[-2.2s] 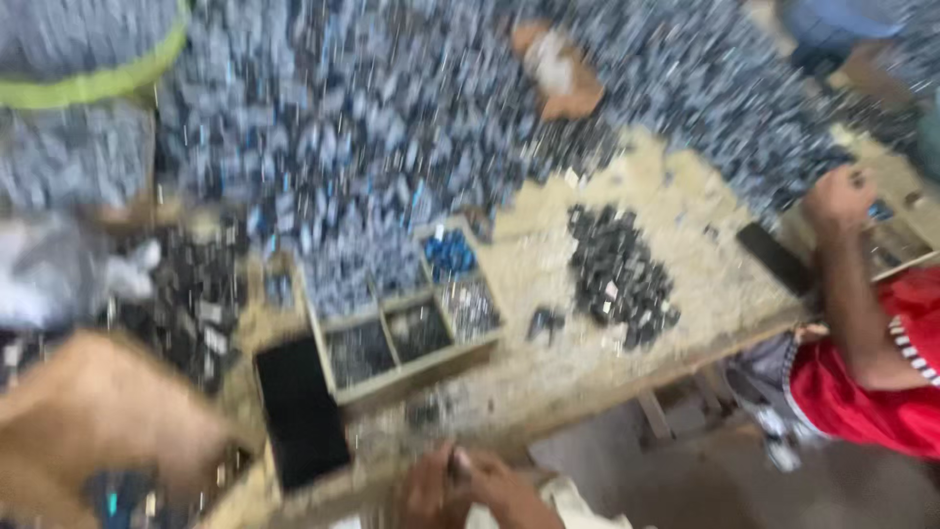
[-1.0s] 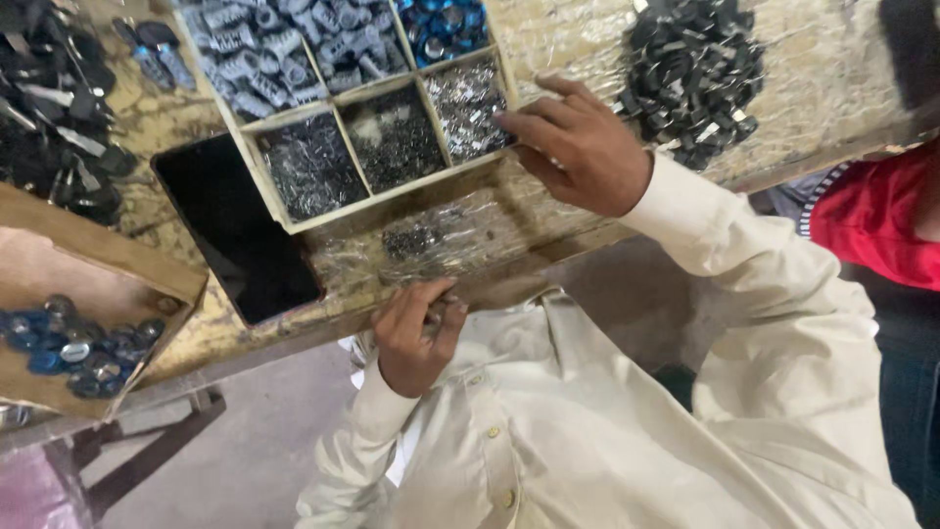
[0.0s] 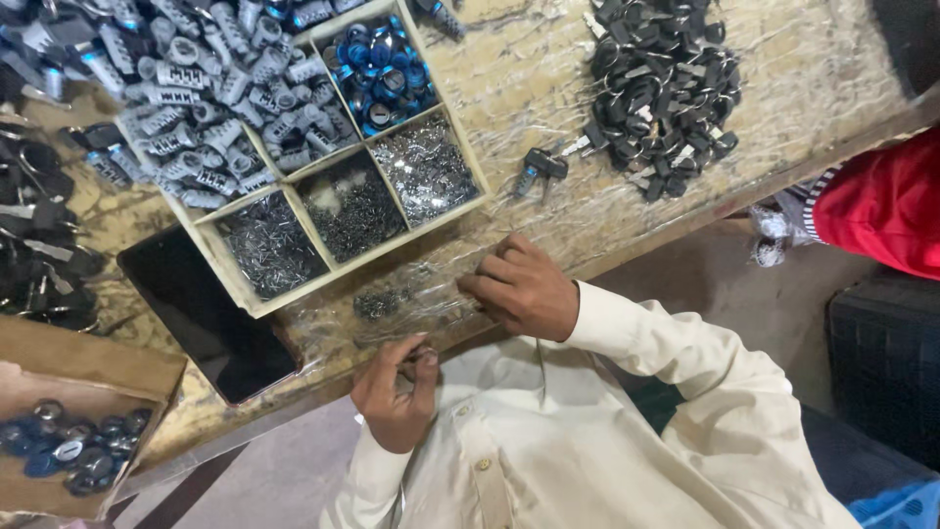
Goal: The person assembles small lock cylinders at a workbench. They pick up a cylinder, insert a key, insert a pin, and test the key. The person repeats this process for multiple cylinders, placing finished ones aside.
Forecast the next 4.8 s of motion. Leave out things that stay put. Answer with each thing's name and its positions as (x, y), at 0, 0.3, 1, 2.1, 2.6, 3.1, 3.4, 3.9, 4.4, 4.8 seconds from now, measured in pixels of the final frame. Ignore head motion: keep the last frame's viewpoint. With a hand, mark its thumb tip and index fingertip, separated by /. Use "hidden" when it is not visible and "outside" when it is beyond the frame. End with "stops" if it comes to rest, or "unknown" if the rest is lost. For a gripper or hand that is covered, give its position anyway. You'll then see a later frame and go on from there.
grey lock cylinder: hidden hidden hidden hidden hidden hidden (427, 182) (475, 276) (473, 353) (496, 360)
small metal shutter with pin: (416, 357) (416, 350) hidden (481, 367) (432, 362) (426, 320) (432, 331) (440, 349) (450, 368) (464, 372)
left hand: (428, 350)/(418, 335) (431, 352)/(419, 334) outside/(522, 511) (470, 371)/(478, 364) (425, 365)/(431, 362) (433, 327)/(431, 321) (441, 295)/(442, 283) (456, 306)/(464, 293) (443, 375)/(448, 370) (455, 378)/(455, 375)
right hand: (485, 309)/(462, 283) (479, 291)/(463, 272) (485, 284)/(476, 268) (498, 363)/(489, 352) (425, 240)/(390, 227) unknown

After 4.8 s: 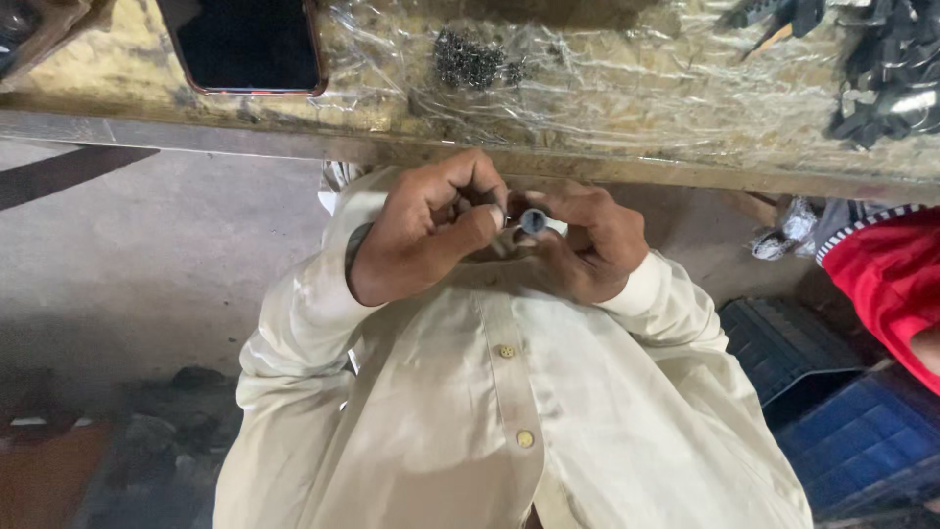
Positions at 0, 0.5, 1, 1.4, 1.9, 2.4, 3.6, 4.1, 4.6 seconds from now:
grey lock cylinder: (532, 222) (523, 216) (505, 254) (499, 249) (514, 246) (513, 244) (508, 186) (511, 169) (498, 189)
small metal shutter with pin: (508, 219) (500, 225) (491, 247) (492, 235) hidden hidden hidden hidden hidden
left hand: (496, 221)/(495, 218) (488, 224)/(492, 217) (481, 256)/(471, 251) (480, 247)/(471, 236) (498, 243)/(488, 242) (499, 243)/(487, 243) (520, 200)/(524, 174) (513, 185)/(520, 179) (496, 188)/(501, 178)
right hand: (536, 227)/(549, 199) (522, 228)/(533, 198) (486, 271)/(510, 227) (491, 246)/(505, 219) (513, 256)/(520, 217) (512, 257)/(521, 218) (581, 175)/(584, 130) outside outside

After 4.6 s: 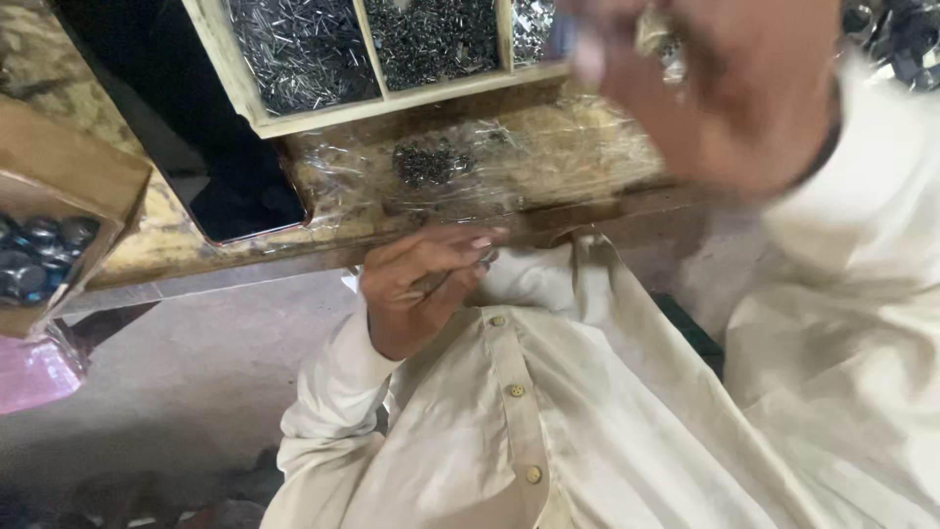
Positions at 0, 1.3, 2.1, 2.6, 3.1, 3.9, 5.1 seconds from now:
grey lock cylinder: (485, 260) (535, 305) (498, 255) hidden hidden hidden hidden
blue lock cap: (558, 37) (537, 300) (506, 252) hidden hidden hidden hidden
black keys on a ring with a lock cylinder: hidden hidden (599, 280) (506, 263) hidden hidden hidden
left hand: (483, 259)/(484, 252) (535, 308)/(547, 279) (504, 259)/(498, 235) (497, 291)/(496, 237) (510, 283)/(474, 209) (511, 278)/(500, 238) (550, 346)/(568, 327)
right hand: (578, 62)/(562, 40) (649, 178)/(678, 140) (548, 253)/(568, 210) (503, 295)/(559, 231) (656, 39)/(645, 2) (615, 82)/(602, 78) (549, 351)/(574, 360)

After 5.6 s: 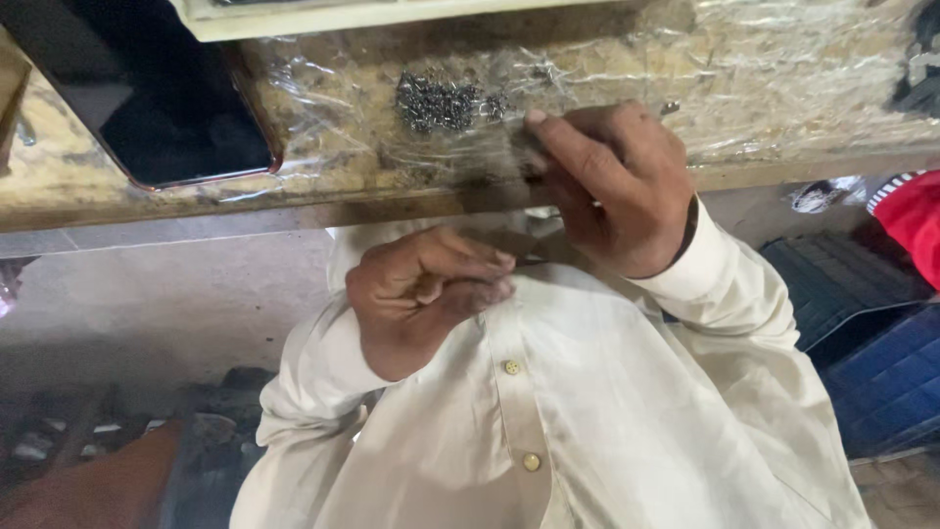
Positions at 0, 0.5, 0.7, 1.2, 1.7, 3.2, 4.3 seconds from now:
small metal shutter with pin: (507, 276) (499, 289) (503, 284) (511, 269) (492, 267) (477, 206) (486, 193)
left hand: (485, 290)/(486, 274) (493, 303)/(486, 288) (512, 299)/(519, 293) (501, 268)/(491, 252) (473, 269)/(486, 272) (480, 222)/(469, 205) (490, 203)/(486, 193)
right hand: (555, 181)/(551, 134) (533, 265)/(546, 218) (512, 306)/(531, 287) (636, 114)/(632, 92) (607, 247)/(596, 231) (439, 26)/outside outside

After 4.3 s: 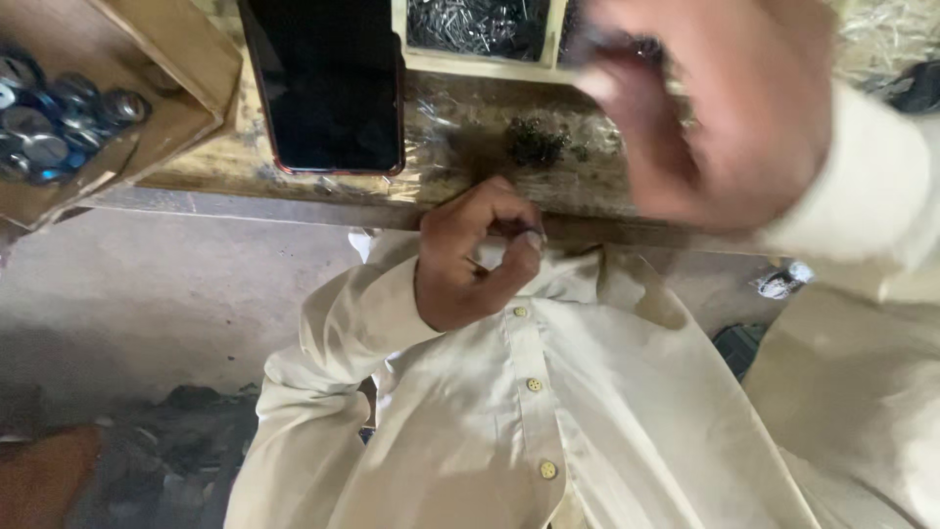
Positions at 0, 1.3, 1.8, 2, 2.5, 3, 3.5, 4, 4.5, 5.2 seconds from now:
grey lock cylinder: hidden hidden hidden hidden hidden hidden hidden hidden (739, 57) (567, 286)
small metal shutter with pin: (536, 232) (571, 277) (567, 279) (571, 275) (566, 272) (566, 272) (529, 254) (550, 242) (544, 247) (567, 293)
left hand: (538, 241)/(537, 232) (557, 279)/(557, 271) (554, 277)/(559, 272) (558, 273)/(559, 274) (554, 272)/(565, 269) (558, 275)/(561, 272) (522, 252)/(536, 251) (539, 245)/(550, 236) (533, 251)/(547, 244) (555, 294)/(556, 289)
right hand: (570, 77)/(551, 61) (576, 278)/(597, 268) (570, 278)/(596, 270) (568, 273)/(598, 265) (577, 275)/(598, 269) (583, 270)/(607, 273) (709, 183)/(719, 169) (611, 30)/outside (710, 150)/(748, 74) (579, 294)/(593, 265)

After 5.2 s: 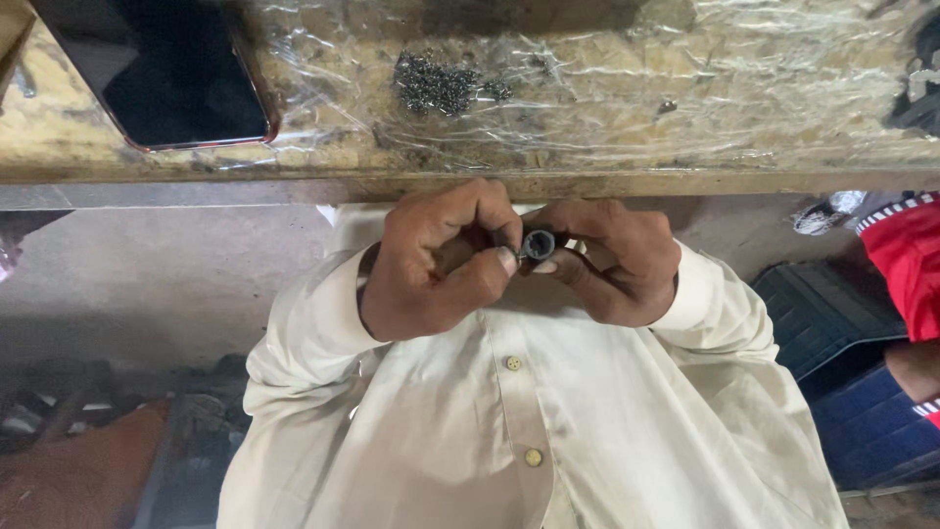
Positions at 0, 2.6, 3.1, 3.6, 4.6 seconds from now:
grey lock cylinder: (539, 244) hidden hidden (515, 212) (506, 258)
blue lock cap: hidden hidden outside (544, 226) (512, 254)
left hand: (506, 258)/(505, 252) (512, 221)/(519, 211) (495, 216)/(500, 204) (481, 220)/(492, 205) (515, 267)/(532, 243)

